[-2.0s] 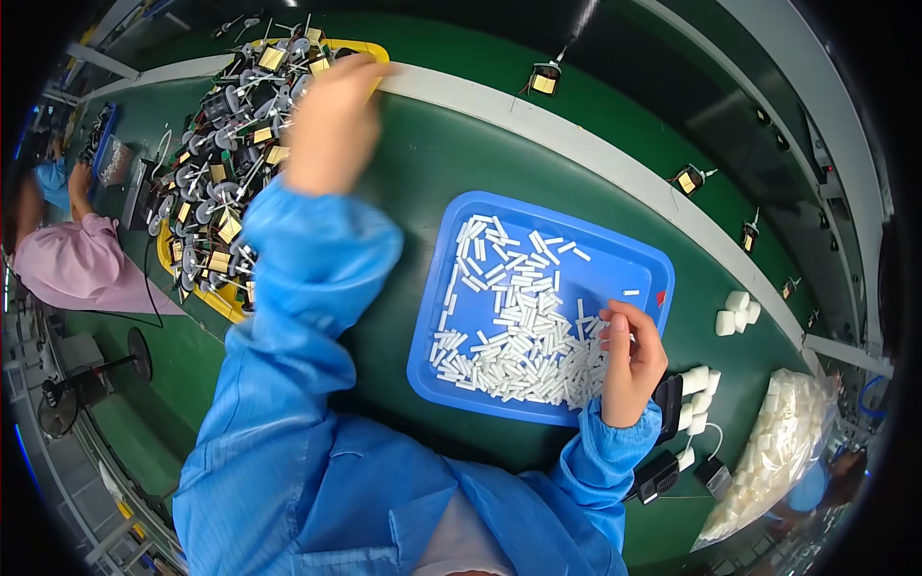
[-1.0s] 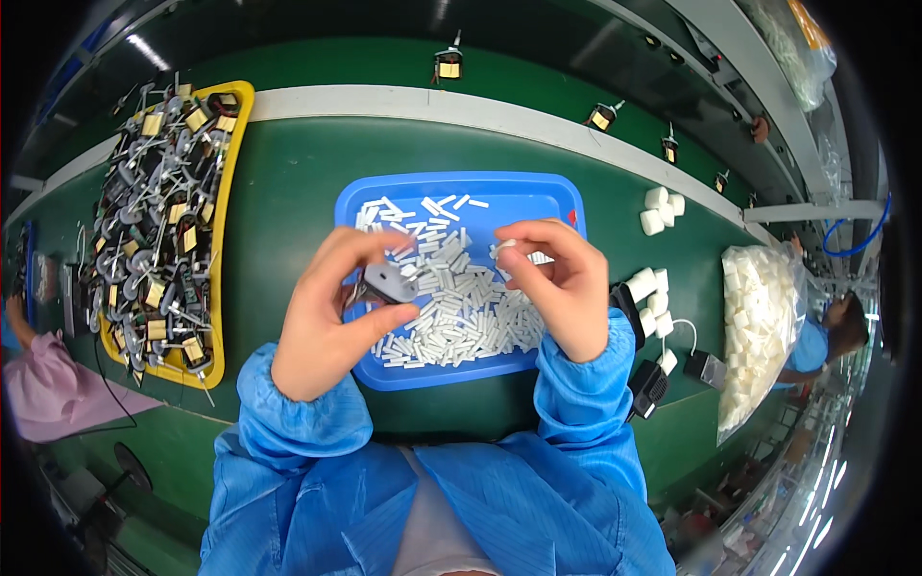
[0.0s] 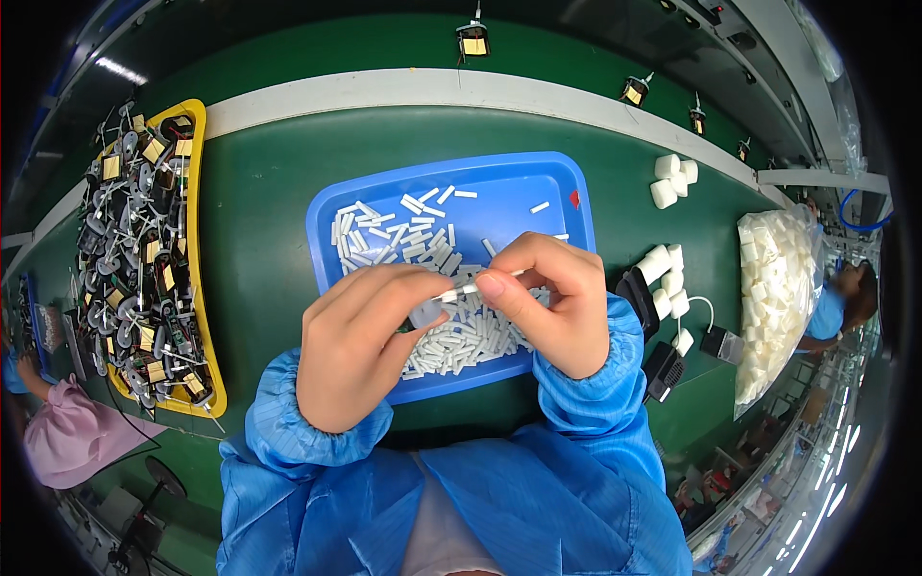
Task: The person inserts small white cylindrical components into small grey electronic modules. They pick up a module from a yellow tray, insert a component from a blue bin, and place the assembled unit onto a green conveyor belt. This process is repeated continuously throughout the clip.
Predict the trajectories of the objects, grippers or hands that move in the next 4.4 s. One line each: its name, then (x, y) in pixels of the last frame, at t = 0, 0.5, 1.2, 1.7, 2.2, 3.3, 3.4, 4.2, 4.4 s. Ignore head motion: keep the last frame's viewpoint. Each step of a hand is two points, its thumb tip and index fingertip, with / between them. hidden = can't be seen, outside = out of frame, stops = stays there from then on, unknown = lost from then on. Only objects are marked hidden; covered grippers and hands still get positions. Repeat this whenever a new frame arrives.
grey electronic module: (424, 311) (410, 82) (397, 55) stops
grey electronic module: hidden hidden hidden (143, 158) (317, 246) (401, 347) (403, 350) (369, 48) (369, 48)
grey electronic module: hidden hidden hidden (149, 99) (149, 99) (149, 99) (149, 99) (252, 53) (261, 50)
small white cylinder: (470, 288) (432, 75) hidden hidden hidden hidden hidden hidden hidden
small white cylinder: hidden hidden hidden hidden hidden (460, 309) (466, 314) (457, 89) (454, 51)
left hand: (429, 318)/(440, 282) (408, 109)/(406, 76) (159, 204)/(155, 163) (148, 157)/(147, 161) (340, 268)/(321, 213) (415, 348)/(450, 300) (423, 352)/(463, 305) (321, 8)/outside (258, 49)/(284, 18)
right hand: (476, 284)/(481, 277) (536, 219)/(548, 167) (504, 255)/(495, 243) (470, 251)/(464, 239) (472, 248)/(462, 232) (459, 315)/(474, 310) (460, 317)/(476, 315) (517, 250)/(506, 237) (510, 254)/(500, 242)

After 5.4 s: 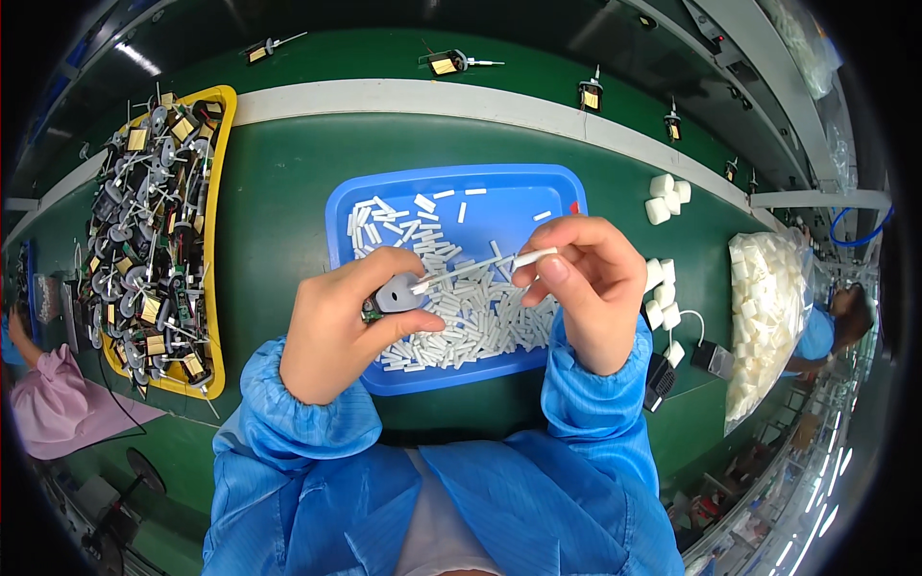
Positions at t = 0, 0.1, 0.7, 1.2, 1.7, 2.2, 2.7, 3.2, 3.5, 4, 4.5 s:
grey electronic module: (396, 295) (401, 297) (454, 293) (450, 278) (461, 297) (494, 248) (445, 63) stops
grey electronic module: (261, 52) (261, 52) (261, 52) (261, 52) (261, 52) (261, 52) (294, 51) (313, 52) (410, 211) (436, 300) (454, 282)
small white cylinder: (534, 256) (531, 258) (490, 271) (517, 257) (504, 278) (536, 230) (498, 56) stops
small white cylinder: hidden hidden hidden hidden hidden hidden hidden hidden (517, 240) (548, 271) (554, 261)
left hand: (438, 333)/(414, 277) (439, 332)/(415, 278) (463, 321)/(442, 266) (473, 319)/(452, 265) (479, 324)/(459, 272) (501, 289)/(488, 235) (443, 52)/(432, 31) (335, 58)/(320, 48) (418, 235)/(412, 186) (444, 320)/(450, 274) (456, 315)/(463, 266)
right hand: (534, 267)/(530, 236) (529, 269)/(525, 241) (487, 287)/(489, 273) (517, 284)/(523, 265) (508, 288)/(515, 276) (542, 235)/(541, 210) (556, 234)/(548, 218) (506, 253)/(507, 237) (512, 260)/(506, 229) (542, 282)/(542, 254) (550, 274)/(546, 251)

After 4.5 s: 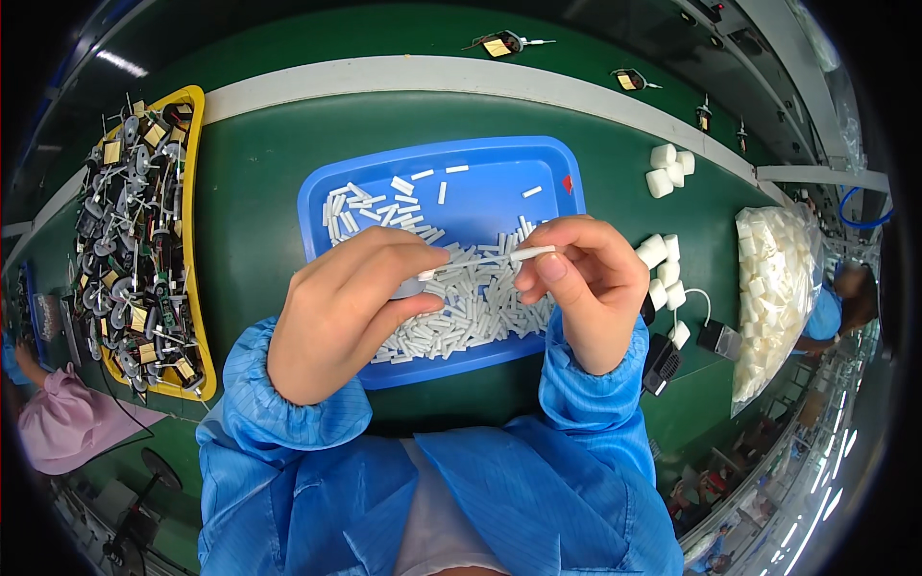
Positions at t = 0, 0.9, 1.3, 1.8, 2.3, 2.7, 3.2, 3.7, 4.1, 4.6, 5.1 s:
grey electronic module: (408, 287) (386, 55) (359, 24) stops
grey electronic module: hidden hidden hidden (154, 234) (286, 265) (339, 295) (386, 295) (387, 162) (392, 83) (399, 19) (399, 19)
grey electronic module: hidden hidden hidden hidden (196, 79) (196, 79) (196, 79) (196, 79) (196, 79) (196, 79) (271, 77)
small white cylinder: (532, 252) (422, 53) (408, 14) (408, 14) (408, 14) (408, 14) (408, 14) (408, 14) (408, 14) hidden hidden
small white cylinder: hidden hidden hidden hidden hidden hidden (466, 237) (442, 267) (487, 231) (433, 4) (433, 4)
left hand: (432, 309)/(434, 258) (409, 77)/(399, 50) (341, 45)/(331, 10) (161, 235)/(142, 217) (307, 282)/(303, 229) (388, 315)/(366, 269) (406, 312)/(401, 272) (416, 303)/(431, 273) (443, 265)/(456, 221) (377, 6)/outside (271, 90)/(276, 65)
right hand: (533, 262)/(527, 236) (533, 210)/(537, 174) (523, 236)/(517, 226) (495, 257)/(487, 244) (449, 242)/(438, 228) (465, 241)/(456, 221) (488, 248)/(482, 225) (452, 275)/(463, 269) (518, 225)/(508, 188) (513, 225)/(505, 213) (459, 209)/(450, 191)

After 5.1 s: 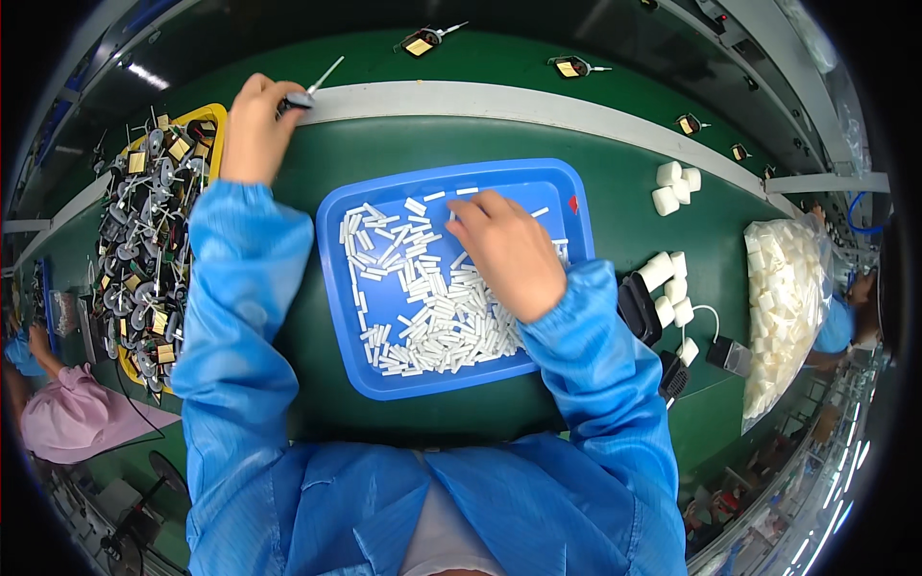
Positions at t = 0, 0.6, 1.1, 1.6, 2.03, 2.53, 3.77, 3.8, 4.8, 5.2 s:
grey electronic module: (295, 101) (313, 293) (367, 311) (396, 300) (432, 278) (470, 237) (361, 64) stops
grey electronic module: hidden hidden hidden hidden hidden hidden (194, 141) (199, 138) (319, 276) (358, 296)
small white cylinder: hidden hidden (460, 241) (427, 286) (457, 267) (501, 213) (380, 37) (380, 37) (380, 37) hidden
left hand: (294, 112)/(299, 88) (347, 285)/(358, 254) (403, 327)/(403, 284) (430, 322)/(422, 271) (453, 307)/(451, 263) (473, 281)/(478, 239) (206, 154)/(193, 142) (210, 150)/(196, 138) (345, 291)/(326, 247) (390, 336)/(354, 292)
right hand: (471, 230)/(463, 213) (445, 236)/(444, 220) (486, 247)/(481, 210) (462, 283)/(469, 273) (469, 276)/(476, 266) (501, 245)/(499, 230) (513, 265)/(502, 254) (511, 267)/(501, 255) (492, 257)/(490, 227) (489, 269)/(481, 241)

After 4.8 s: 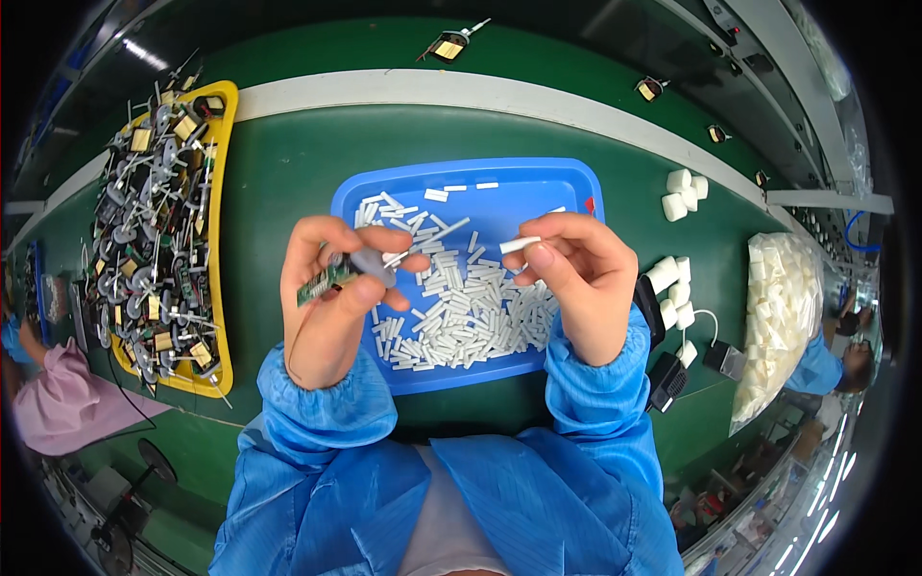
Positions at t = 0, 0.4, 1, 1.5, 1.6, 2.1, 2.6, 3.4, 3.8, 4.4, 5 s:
grey electronic module: (353, 269) (405, 283) (404, 329) (438, 362) (448, 261) (646, 98) stops
grey electronic module: hidden hidden (268, 56) (268, 56) (268, 56) (268, 56) (302, 32) (374, 310) (396, 302) (425, 314) (464, 321)
small white cylinder: (520, 245) (522, 239) (487, 291) (491, 310) (497, 216) (438, 10) (438, 10) hidden hidden hidden hidden
small white cylinder: hidden hidden hidden hidden hidden hidden hidden (530, 279) (496, 291) (478, 312) (475, 308)
left hand: (372, 284)/(349, 237) (418, 333)/(383, 286) (448, 367)/(433, 322) (466, 345)/(493, 322) (466, 245)/(486, 215) (322, 40)/(329, 7) (354, 48)/(324, 38) (371, 296)/(330, 275) (368, 305)/(330, 284) (392, 312)/(358, 295) (422, 338)/(390, 303)
right hand: (523, 254)/(521, 224) (523, 267)/(515, 238) (479, 306)/(481, 290) (482, 299)/(484, 270) (545, 253)/(547, 210) (542, 256)/(532, 252) (507, 207)/(497, 189) (542, 285)/(540, 265) (514, 293)/(516, 271) (497, 305)/(505, 289) (483, 309)/(490, 299)

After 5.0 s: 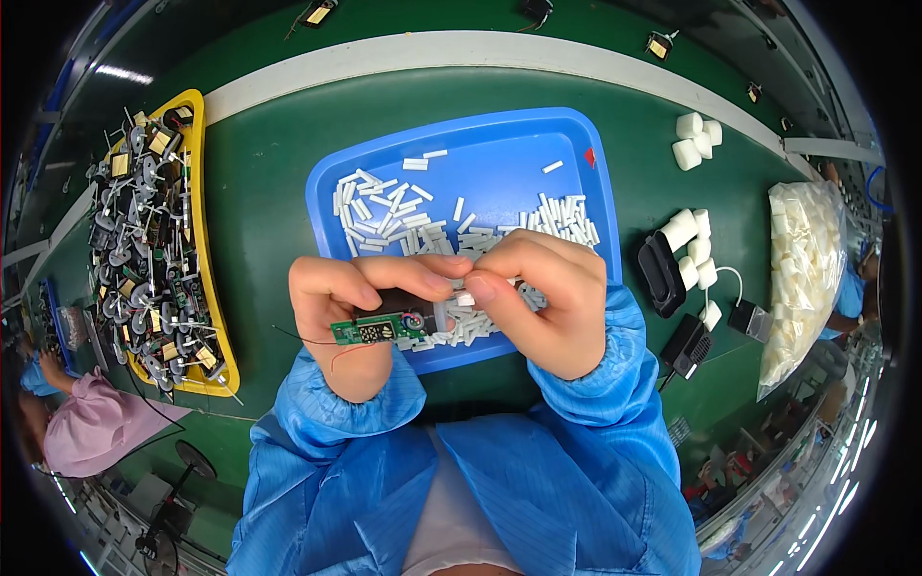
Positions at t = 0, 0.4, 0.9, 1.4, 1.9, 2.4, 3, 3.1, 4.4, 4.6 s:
grey electronic module: (406, 317) (416, 38) outside stops
grey electronic module: (317, 12) (317, 12) outside (285, 127) (374, 327) (403, 319) (423, 267) (424, 245) (384, 5) (384, 5)
grey electronic module: hidden hidden hidden hidden hidden hidden hidden hidden (115, 193) (185, 238)
small white cylinder: (462, 284) outside outside outside hidden hidden hidden hidden hidden hidden
small white cylinder: hidden hidden hidden hidden (485, 261) (449, 288) (480, 245) (484, 223) outside outside
left hand: (385, 330)/(356, 292) (392, 51)/(401, 42) outside (333, 120)/(314, 103) (420, 324)/(418, 279) (441, 313)/(433, 274) (459, 287)/(447, 239) (454, 261)/(444, 214) (119, 196)/(116, 171) (190, 237)/(181, 215)
right hand: (464, 287)/(471, 275) (598, 205)/(558, 171) (527, 214)/(517, 204) (461, 212)/(452, 191) (503, 257)/(493, 219) (464, 281)/(480, 268) (493, 243)/(484, 219) (535, 208)/(512, 177) (491, 262)/(486, 254) (485, 214)/(473, 202)

